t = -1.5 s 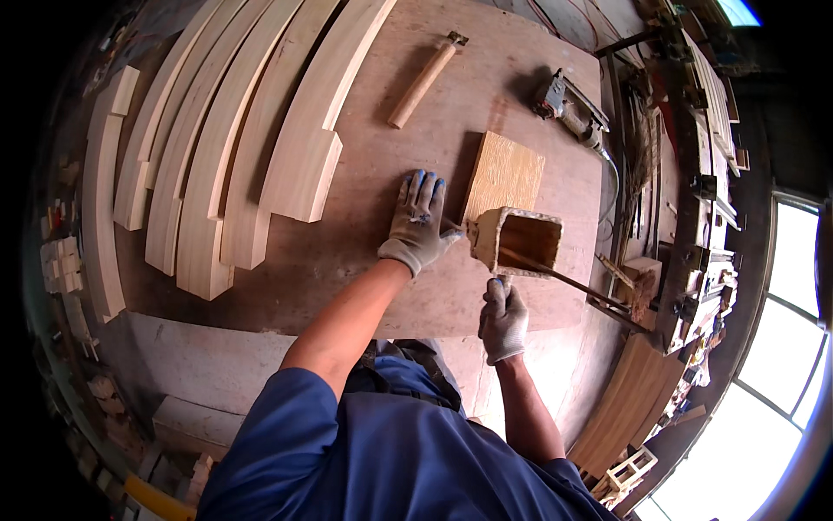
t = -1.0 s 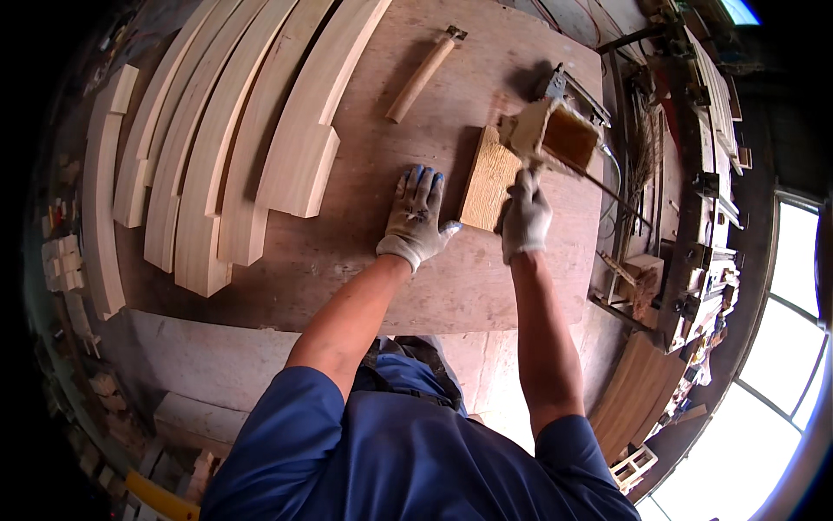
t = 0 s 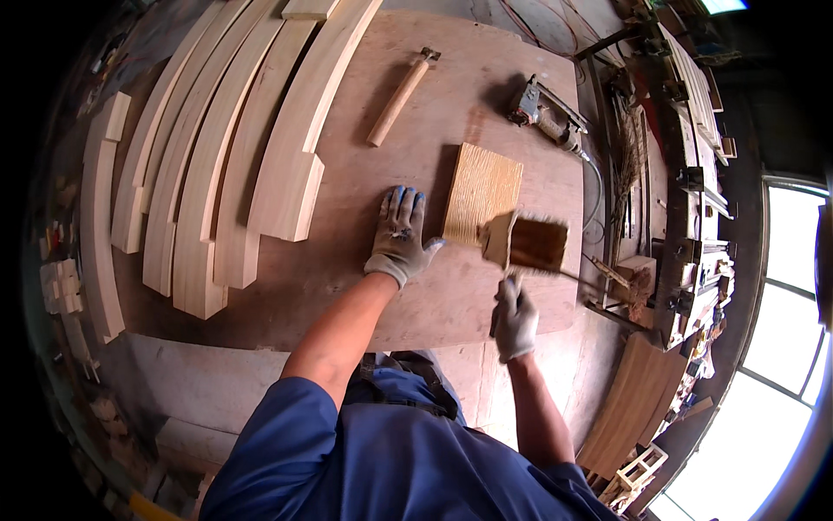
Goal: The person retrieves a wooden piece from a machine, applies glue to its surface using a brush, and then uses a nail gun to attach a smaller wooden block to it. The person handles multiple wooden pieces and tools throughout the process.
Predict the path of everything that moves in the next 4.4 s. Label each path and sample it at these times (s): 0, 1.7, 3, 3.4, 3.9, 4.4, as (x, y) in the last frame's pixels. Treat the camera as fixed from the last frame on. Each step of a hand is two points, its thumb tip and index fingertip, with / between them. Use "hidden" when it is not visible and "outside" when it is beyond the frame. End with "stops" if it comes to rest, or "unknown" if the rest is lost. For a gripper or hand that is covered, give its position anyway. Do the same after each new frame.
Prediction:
square glue hopper with handle: (527, 244) (510, 250) (490, 239) (506, 220) (512, 269) (530, 265)
long thin glue stirring stick: (575, 279) (559, 280) (547, 263) (568, 239) (565, 272) (583, 268)
right hand: (506, 282)/(497, 298) (491, 283)/(485, 300) (480, 285)/(474, 303) (489, 269)/(501, 280) (513, 303)/(525, 305) (529, 300)/(541, 304)

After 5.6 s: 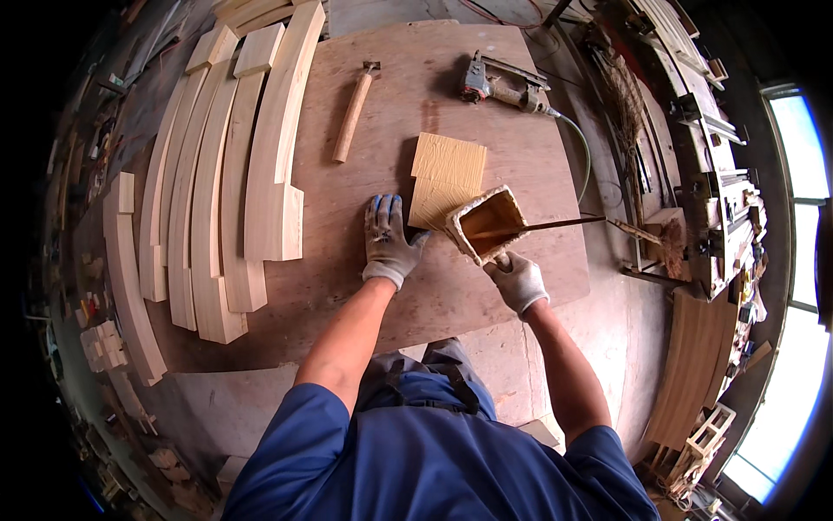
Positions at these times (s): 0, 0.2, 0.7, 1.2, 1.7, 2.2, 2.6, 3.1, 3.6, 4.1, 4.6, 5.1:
square glue hopper with handle: (487, 225) (510, 233) (518, 224) (440, 261) (420, 286) (512, 258) (561, 255) (566, 248) (551, 245) (550, 241) stops
long thin glue stirring stick: (544, 227) (566, 233) (573, 246) (507, 278) (489, 310) (564, 279) (600, 287) (612, 307) (628, 293) (629, 284) (640, 286) (647, 276)
left hand: (424, 233)/(397, 198) (425, 231)/(397, 196) (412, 256)/(386, 220) (439, 324)/(441, 311) (421, 345)/(421, 327) (520, 314)/(516, 303) (576, 303)/(568, 298) (547, 282)/(539, 275) (529, 277)/(520, 267) (527, 272)/(518, 263) (532, 270)/(525, 259) (533, 272)/(526, 260)
right hand: (487, 265)/(499, 269) (508, 282)/(520, 287) (497, 274)/(509, 286) (428, 316)/(433, 307) (404, 336)/(405, 319) (501, 312)/(502, 298) (553, 309)/(558, 299) (600, 324)/(614, 302) (629, 292)/(627, 292) (632, 278)/(627, 285) (645, 275)/(636, 282) (651, 268)/(646, 273)

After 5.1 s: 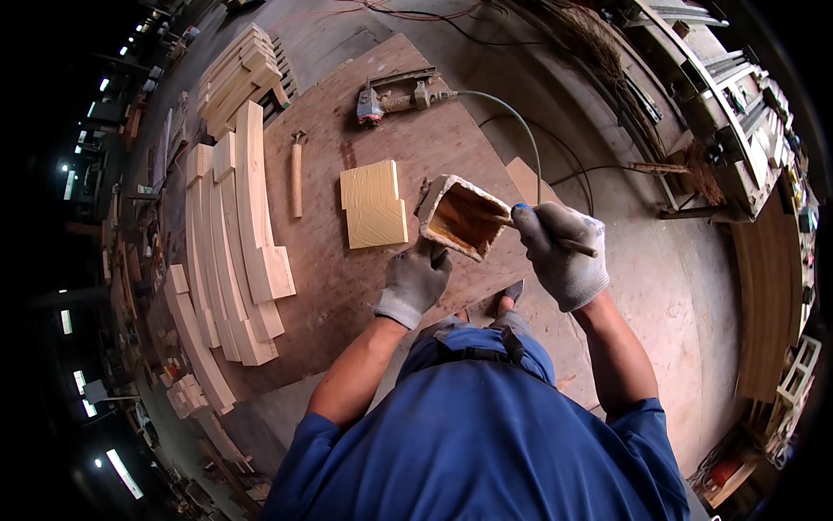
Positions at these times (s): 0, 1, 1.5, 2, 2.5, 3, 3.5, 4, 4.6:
square glue hopper with handle: (462, 218) (465, 225) (465, 218) (466, 212) (474, 208) (483, 208) (486, 201) (586, 183) (645, 192)
long thin glue stirring stick: (521, 225) (526, 226) (520, 221) (515, 223) (523, 234) (510, 241) (532, 227) (583, 244) (662, 257)
left hand: (444, 257)/(436, 249) (446, 257)/(437, 246) (447, 251)/(437, 243) (449, 251)/(437, 243) (449, 246)/(438, 234) (453, 247)/(443, 234) (458, 241)/(447, 234) (533, 251)/(531, 237) (566, 282)/(568, 252)
right hand: (517, 215)/(524, 223) (518, 210)/(535, 232) (513, 213)/(517, 223) (511, 217)/(517, 222) (513, 232)/(517, 233) (502, 233)/(509, 234) (521, 224)/(522, 223) (505, 299)/(511, 279) (586, 276)/(588, 285)

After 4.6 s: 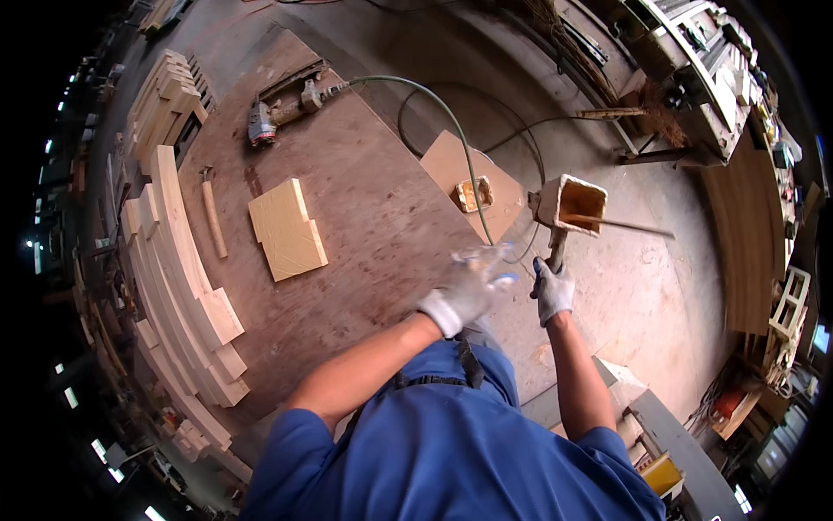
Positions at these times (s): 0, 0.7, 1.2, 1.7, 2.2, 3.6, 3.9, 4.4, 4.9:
square glue hopper with handle: (573, 207) (545, 173) (501, 169) (490, 178) (458, 204) hidden hidden hidden hidden
long thin glue stirring stick: (622, 225) (555, 181) (493, 164) (500, 175) hidden hidden hidden hidden hidden
left hand: (506, 279)/(504, 243) (449, 169)/(448, 160) (446, 198)/(443, 195) (458, 174)/(453, 172) (440, 290)/(432, 265) (284, 415)/(279, 408) (250, 417)/(243, 415) (232, 426)/(240, 429) (236, 424)/(239, 425)
right hand: (535, 259)/(539, 267) (510, 251)/(516, 257) (474, 237)/(483, 239) (472, 242)/(496, 235) (526, 287)/(534, 288) (314, 352)/(320, 345) (301, 369)/(302, 352) (307, 386)/(296, 352) (310, 384)/(296, 350)

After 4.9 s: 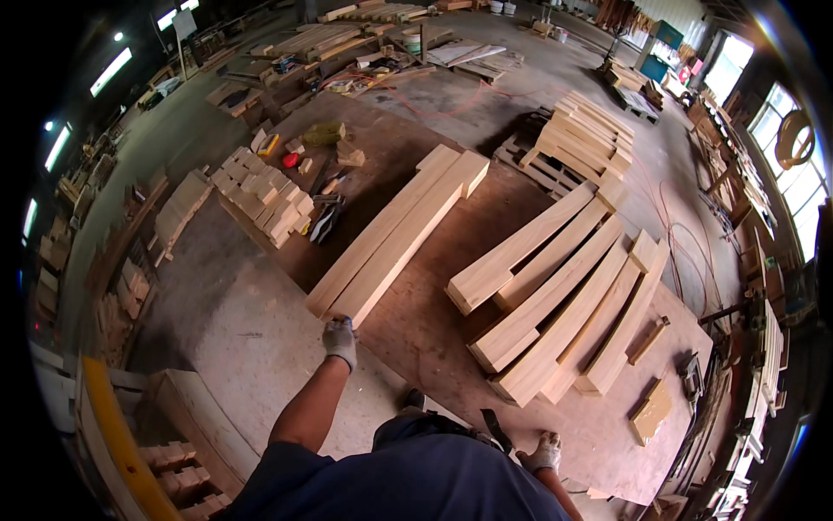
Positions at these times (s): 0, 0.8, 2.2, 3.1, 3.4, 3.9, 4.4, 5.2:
small glue-coated wooden block: (646, 419) (646, 419) (646, 419) (646, 419) (646, 419) (644, 423) (653, 434) (618, 477)
long curved wooden beam: (409, 238) (431, 256) (518, 448) (531, 432) (532, 434) (523, 436) (541, 436) (551, 440)
left hand: (348, 316)/(346, 321) (388, 359)/(363, 325) (498, 460)/(524, 432) (515, 444)/(545, 423) (522, 446)/(546, 424) (513, 438)/(532, 424) (538, 438)/(554, 424) (603, 488)/(625, 486)
right hand: (517, 454)/(549, 432) (518, 457)/(549, 433) (524, 484)/(531, 478) (579, 500)/(586, 499) (620, 469)/(650, 460) (628, 443)/(659, 418) (648, 452)/(657, 438) (627, 486)/(603, 480)

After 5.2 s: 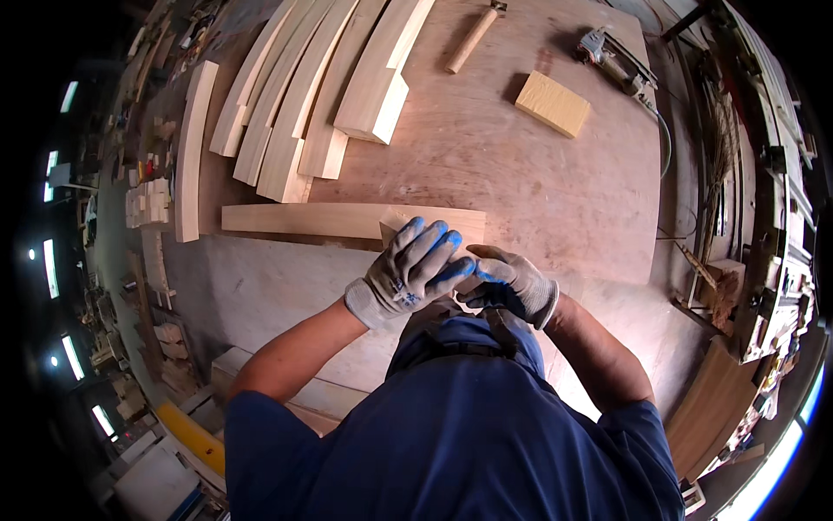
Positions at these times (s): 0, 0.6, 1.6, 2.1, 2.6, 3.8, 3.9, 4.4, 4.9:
small glue-coated wooden block: (423, 245) (446, 230) (445, 229) (434, 231) stops
pneumatic nail gun: (617, 63) (617, 63) (617, 63) (617, 63) (614, 60) (623, 317) (605, 311) (574, 294) (555, 274)
left hand: (446, 269)/(470, 259) (447, 261)/(463, 194) (456, 263)/(462, 198) (455, 272)/(461, 243) (450, 272)/(458, 247) (456, 257)/(462, 224) stops
right hand: (478, 259)/(468, 253) (534, 268)/(551, 241) (567, 236)/(583, 216) (624, 115)/(639, 96) (613, 83)/(614, 73) (606, 319)/(609, 317) (589, 317)/(590, 308) (560, 311)/(560, 295) (548, 289)/(548, 278)

